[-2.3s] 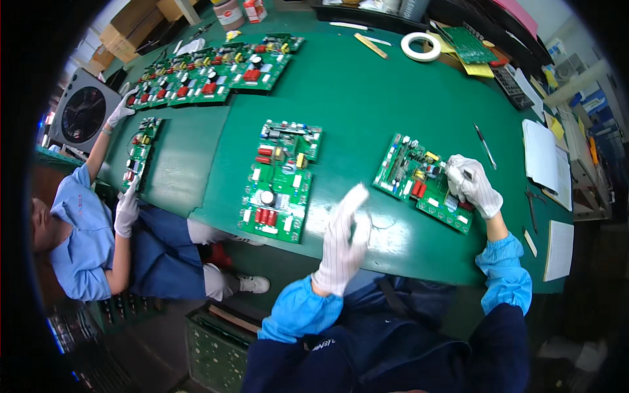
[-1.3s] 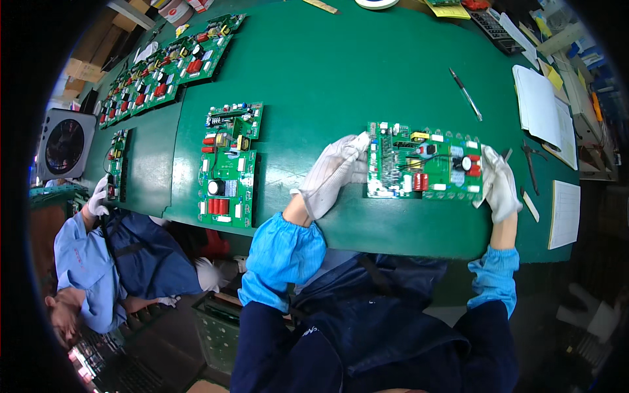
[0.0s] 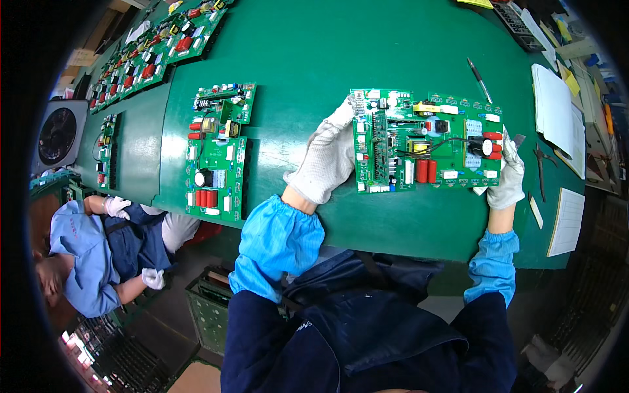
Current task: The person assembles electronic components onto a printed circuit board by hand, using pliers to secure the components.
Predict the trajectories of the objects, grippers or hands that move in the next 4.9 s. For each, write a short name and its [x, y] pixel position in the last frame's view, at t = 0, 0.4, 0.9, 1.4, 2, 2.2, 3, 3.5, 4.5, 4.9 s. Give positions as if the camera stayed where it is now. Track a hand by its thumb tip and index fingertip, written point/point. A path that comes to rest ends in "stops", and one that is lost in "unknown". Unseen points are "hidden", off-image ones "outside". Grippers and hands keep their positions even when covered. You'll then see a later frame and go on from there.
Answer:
green circuit board with components: [427, 140] [426, 139] [426, 139] [425, 141] [428, 141] [427, 141] [447, 158] [442, 158] [430, 149] [433, 149]
left hand: [350, 102]/[373, 92] [351, 104]/[376, 95] [351, 103]/[376, 93] [350, 105]/[373, 93] [351, 103]/[376, 99] [351, 106]/[374, 98] [357, 145]/[398, 147] [355, 145]/[395, 145] [351, 136]/[376, 108] [342, 130]/[371, 106]
right hand: [507, 144]/[497, 126] [503, 141]/[494, 123] [503, 141]/[494, 123] [503, 140]/[494, 122] [504, 141]/[493, 123] [503, 142]/[492, 123] [489, 140]/[478, 123] [489, 139]/[478, 120] [498, 142]/[488, 123] [510, 153]/[502, 132]

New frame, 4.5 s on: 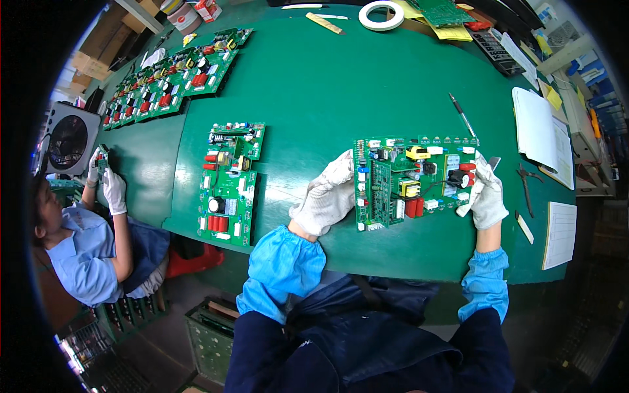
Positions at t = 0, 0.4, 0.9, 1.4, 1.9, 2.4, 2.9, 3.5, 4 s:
green circuit board with components: [415, 180] [417, 180] [417, 179] [413, 180] [407, 172] stops
blade knife with white taped handle: [479, 187] [489, 193] [490, 198] [488, 200] [480, 201] [480, 200] stops
left hand: [344, 171]/[365, 146] [337, 166]/[362, 145] [338, 161]/[359, 146] [330, 156]/[349, 142] [316, 143]/[333, 134] stops
right hand: [479, 167]/[469, 151] [491, 175]/[483, 157] [493, 181]/[486, 162] [491, 183]/[483, 162] [490, 179]/[473, 161] [484, 179]/[470, 159] stops

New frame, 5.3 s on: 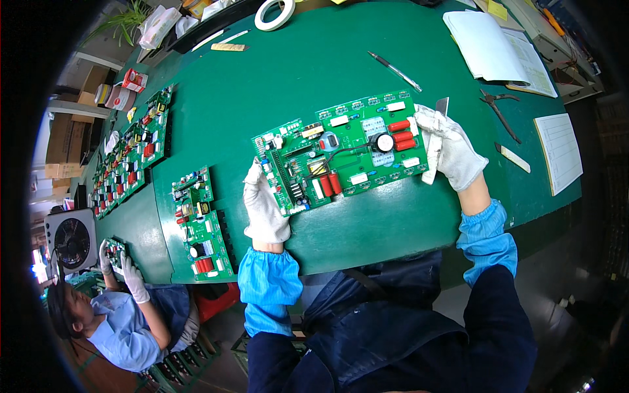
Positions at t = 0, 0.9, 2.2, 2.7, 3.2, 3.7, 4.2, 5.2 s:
green circuit board with components: [341, 153] [340, 139] [364, 127] [363, 130] [365, 130] stops
blade knife with white taped handle: [435, 142] [409, 129] [439, 129] [443, 131] [450, 132] [453, 132] stops
left hand: [254, 165]/[267, 149] [260, 160]/[260, 142] [295, 138]/[287, 100] [302, 134]/[281, 99] [313, 135]/[281, 97] stops
right hand: [423, 122]/[412, 110] [398, 115]/[395, 123] [424, 103]/[413, 95] [432, 103]/[418, 93] [439, 103]/[425, 92] [440, 103]/[426, 93] [444, 103]/[432, 91] [445, 105]/[433, 92]

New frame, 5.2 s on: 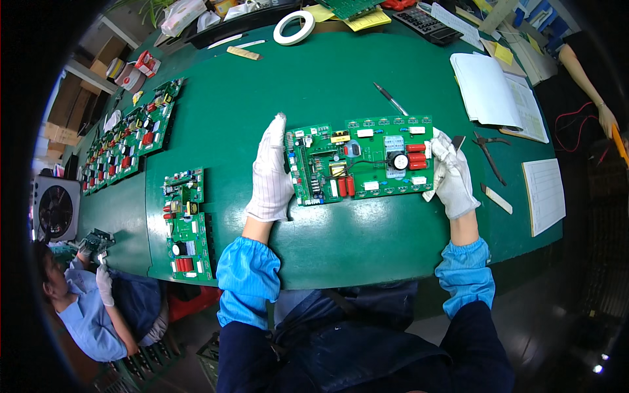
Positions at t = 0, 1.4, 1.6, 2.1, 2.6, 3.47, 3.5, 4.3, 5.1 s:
green circuit board with components: [360, 159] [360, 162] [361, 162] [361, 161] [364, 161] [361, 164] [361, 164] [361, 164] [346, 149]
right hand: [435, 143]/[426, 129] [436, 143]/[425, 129] [434, 144]/[423, 130] [435, 141]/[422, 129] [436, 143]/[427, 129] [434, 142]/[421, 131] [434, 142]/[422, 131] [437, 145]/[425, 134] [440, 132]/[418, 143]

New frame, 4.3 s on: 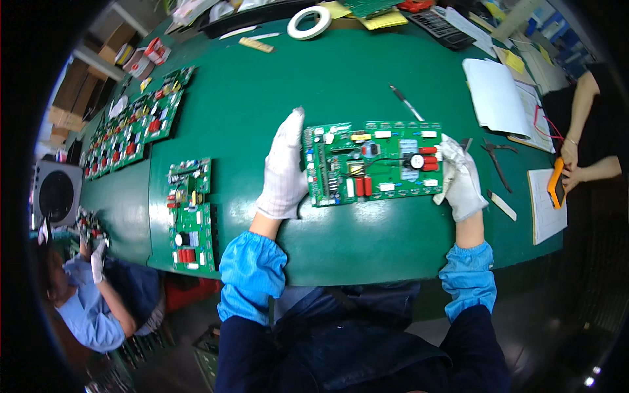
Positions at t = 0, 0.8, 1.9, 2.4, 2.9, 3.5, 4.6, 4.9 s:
green circuit board with components: [374, 163] [359, 147] [378, 168] [379, 167] [384, 167] [381, 167] stops
blade knife with white taped handle: [451, 173] [451, 169] [459, 166] [460, 162] [464, 164] [465, 161] [375, 203] [372, 206]
left hand: [321, 154]/[302, 112] [303, 179]/[303, 161] [296, 137]/[326, 132] [294, 137]/[329, 135] unknown
right hand: [449, 148]/[437, 136] [453, 136]/[430, 145] [460, 131]/[440, 133] [458, 134]/[441, 133] [466, 133]/[446, 132] [461, 134]/[444, 131] [373, 198]/[360, 188] [374, 199]/[360, 188]

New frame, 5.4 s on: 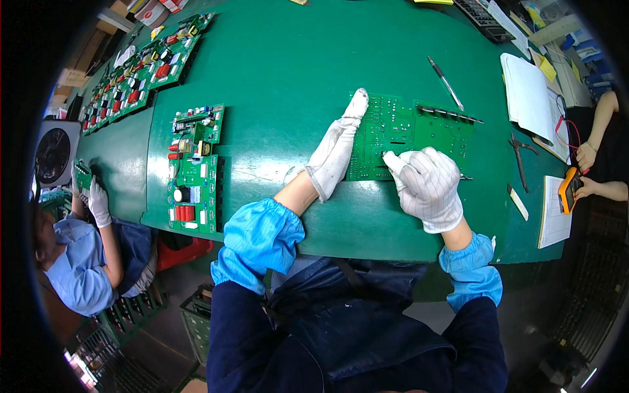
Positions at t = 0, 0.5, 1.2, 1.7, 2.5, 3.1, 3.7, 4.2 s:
blade knife with white taped handle: [401, 177] [400, 177] [410, 193] [487, 164] [492, 161] stops
left hand: [361, 113]/[364, 100] [361, 111]/[363, 99] [345, 93]/[378, 111] [344, 86]/[378, 108] [332, 87]/[376, 108] stops
right hand: [403, 171]/[393, 158] [402, 173]/[392, 160] [389, 202]/[401, 165] [491, 129]/[482, 128] [490, 131]/[482, 141] [491, 134]/[481, 137] stops

